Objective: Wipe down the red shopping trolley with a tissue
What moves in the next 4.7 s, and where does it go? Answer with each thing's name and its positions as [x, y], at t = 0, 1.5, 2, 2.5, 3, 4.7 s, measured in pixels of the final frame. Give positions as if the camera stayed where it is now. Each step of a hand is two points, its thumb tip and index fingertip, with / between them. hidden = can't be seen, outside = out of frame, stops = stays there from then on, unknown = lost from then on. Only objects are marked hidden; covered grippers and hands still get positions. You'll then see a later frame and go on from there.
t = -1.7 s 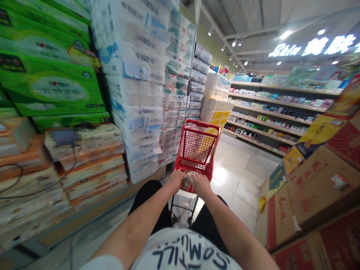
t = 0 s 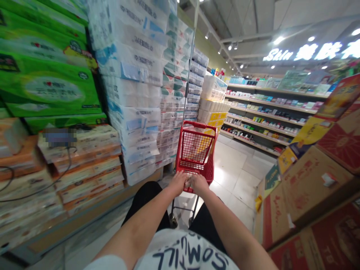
red shopping trolley: [195, 160] [196, 160] [196, 160] [198, 163] [203, 162] [202, 161]
crumpled white tissue: [190, 181] [202, 182] [194, 182] [187, 183] [194, 183] [192, 189]
left hand: [183, 184]/[189, 176] [184, 183]/[190, 175] [176, 182]/[186, 173] [170, 176]/[178, 168] [185, 181]/[193, 175] [185, 182]/[191, 174]
right hand: [193, 179]/[192, 180] [206, 179]/[206, 182] [199, 179]/[200, 180] [193, 185]/[191, 182] [200, 186]/[197, 177] [198, 189]/[194, 187]

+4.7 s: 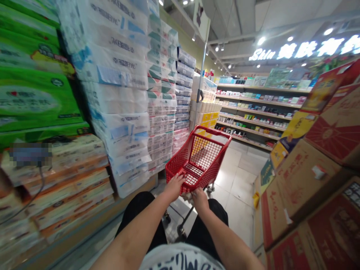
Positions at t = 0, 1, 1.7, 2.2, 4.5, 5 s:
crumpled white tissue: [187, 196] [191, 196] [177, 181] [207, 169] hidden [201, 175]
left hand: [180, 189]/[185, 179] [180, 187]/[184, 183] [174, 185]/[178, 185] [178, 185]/[179, 188] [176, 180]/[178, 185] [175, 180]/[177, 183]
right hand: [194, 196]/[190, 194] [191, 189]/[193, 190] [180, 186]/[174, 179] [208, 170]/[204, 169] unknown

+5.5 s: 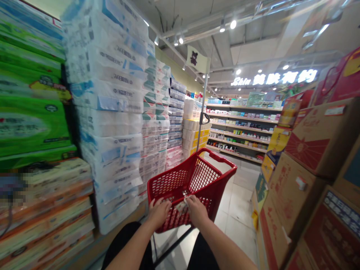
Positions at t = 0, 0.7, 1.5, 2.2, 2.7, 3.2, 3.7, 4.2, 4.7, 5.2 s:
crumpled white tissue: [182, 206] [175, 209] [212, 190] [201, 196] [203, 197] [209, 197] [208, 196] [189, 201] [190, 202] [184, 206]
left hand: [168, 203]/[171, 207] [169, 204]/[172, 208] [165, 199]/[167, 202] [165, 199]/[166, 203] [163, 199]/[164, 204] [161, 201]/[162, 205] stops
right hand: [190, 207]/[184, 202] [179, 212]/[176, 207] [213, 191]/[214, 187] [204, 199]/[202, 195] [204, 198]/[204, 195] [207, 198]/[209, 194] [207, 198]/[208, 196] [194, 204]/[194, 200] [194, 202]/[194, 199] [188, 206]/[187, 205]

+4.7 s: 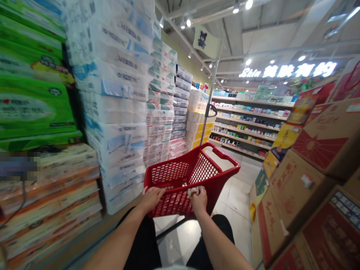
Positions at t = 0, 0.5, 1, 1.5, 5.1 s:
crumpled white tissue: [193, 192] [187, 195] [188, 194] [186, 195] [181, 200]
right hand: [197, 193]/[197, 189] [190, 195]/[190, 195] [192, 194]/[191, 192] [190, 195]/[188, 191] [179, 197]/[181, 196]

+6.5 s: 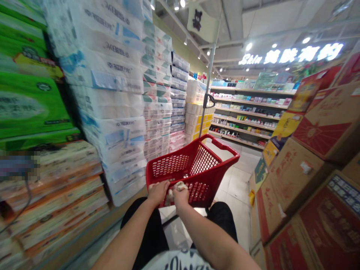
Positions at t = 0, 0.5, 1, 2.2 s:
crumpled white tissue: [176, 190] [188, 184] hidden [185, 179]
right hand: [174, 191]/[175, 188] [182, 185]/[185, 183] unknown

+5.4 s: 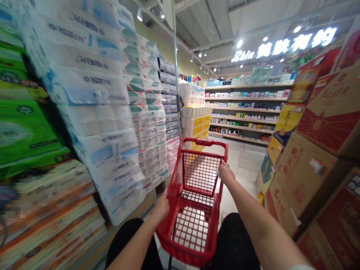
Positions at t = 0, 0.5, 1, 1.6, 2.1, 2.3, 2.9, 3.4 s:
red shopping trolley: [195, 201] [190, 205] [181, 208] [181, 182] [184, 177] [183, 177] [181, 179] [181, 178]
crumpled white tissue: [220, 170] hidden hidden [192, 150] [190, 153] [193, 148] [179, 153] [166, 153]
left hand: [169, 198]/[172, 185] [160, 212]/[166, 195] [150, 232]/[154, 211] [169, 162]/[167, 155] [173, 162]/[169, 155] [171, 160]/[166, 155] [171, 163]/[169, 159] [168, 163]/[167, 160]

